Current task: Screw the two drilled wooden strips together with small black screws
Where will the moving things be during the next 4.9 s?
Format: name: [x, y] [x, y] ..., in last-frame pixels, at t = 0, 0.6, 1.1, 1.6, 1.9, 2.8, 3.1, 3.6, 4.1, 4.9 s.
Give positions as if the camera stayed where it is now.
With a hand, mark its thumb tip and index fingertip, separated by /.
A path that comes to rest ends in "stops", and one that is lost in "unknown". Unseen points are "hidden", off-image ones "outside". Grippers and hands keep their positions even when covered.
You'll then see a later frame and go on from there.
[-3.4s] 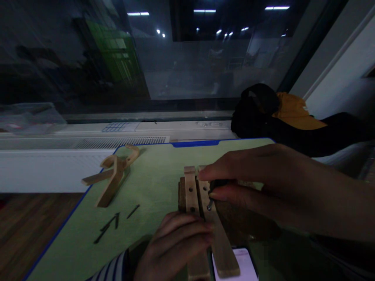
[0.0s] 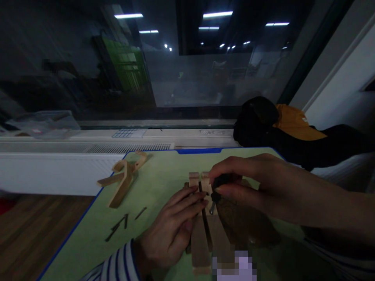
left hand: [191, 223]/[209, 204] [191, 220]/[208, 204] [214, 200]/[219, 195] [223, 203]/[219, 204] [222, 200]/[215, 199] [222, 200]/[218, 199] [222, 200]/[215, 201] [219, 199]/[217, 202] [222, 201]/[217, 201] [218, 201]/[219, 204]
right hand: [221, 192]/[210, 186] [221, 195]/[210, 183] [225, 197]/[212, 184] [226, 193]/[207, 171] [227, 190]/[210, 187] [218, 193]/[206, 184] [226, 193]/[207, 184] [222, 192]/[208, 185] [220, 192]/[212, 184] [224, 195]/[212, 186]

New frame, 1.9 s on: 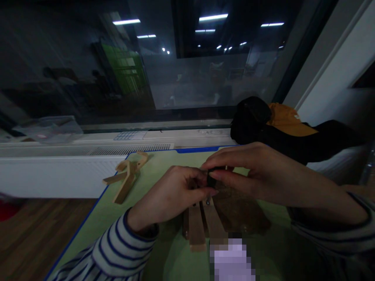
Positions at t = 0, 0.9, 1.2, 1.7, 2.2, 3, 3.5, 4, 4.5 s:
right hand: [218, 178]/[203, 177] [210, 181]/[201, 176] [217, 181]/[201, 175] [213, 181]/[203, 176] [212, 181]/[205, 175] [215, 183]/[206, 176] [214, 182]/[207, 174] [215, 180]/[202, 175] [213, 183]/[204, 177]

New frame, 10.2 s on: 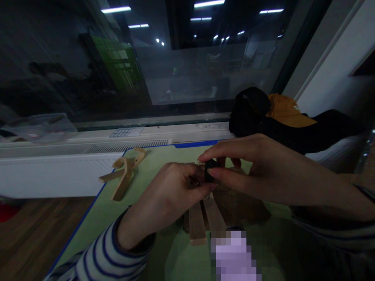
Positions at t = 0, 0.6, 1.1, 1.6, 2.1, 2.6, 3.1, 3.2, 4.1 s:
right hand: [214, 173]/[199, 168] [211, 175]/[201, 170] [208, 178]/[202, 171] [208, 174]/[202, 168] [215, 173]/[200, 173] [211, 175]/[200, 173] [209, 178]/[203, 173] [209, 177]/[204, 173] [216, 175]/[200, 176]

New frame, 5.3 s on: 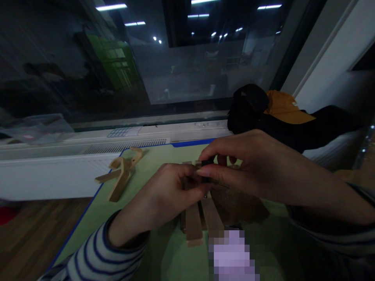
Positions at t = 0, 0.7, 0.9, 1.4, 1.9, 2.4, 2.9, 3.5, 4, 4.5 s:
right hand: [204, 174]/[202, 169] [211, 172]/[197, 169] [212, 170]/[196, 171] [207, 173]/[199, 172] [203, 175]/[201, 171] [201, 172]/[201, 167] [209, 173]/[191, 172] [207, 174]/[196, 174] [204, 175]/[199, 171] [202, 174]/[198, 168]

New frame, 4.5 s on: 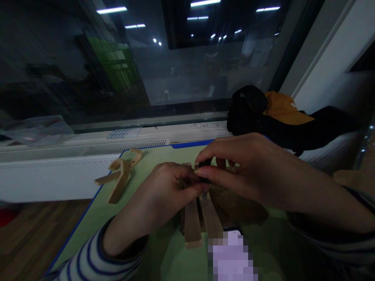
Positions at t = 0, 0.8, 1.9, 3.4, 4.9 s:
right hand: [202, 175]/[198, 169] [201, 175]/[192, 173] [204, 170]/[189, 168] [198, 174]/[194, 172] [199, 177]/[192, 175]

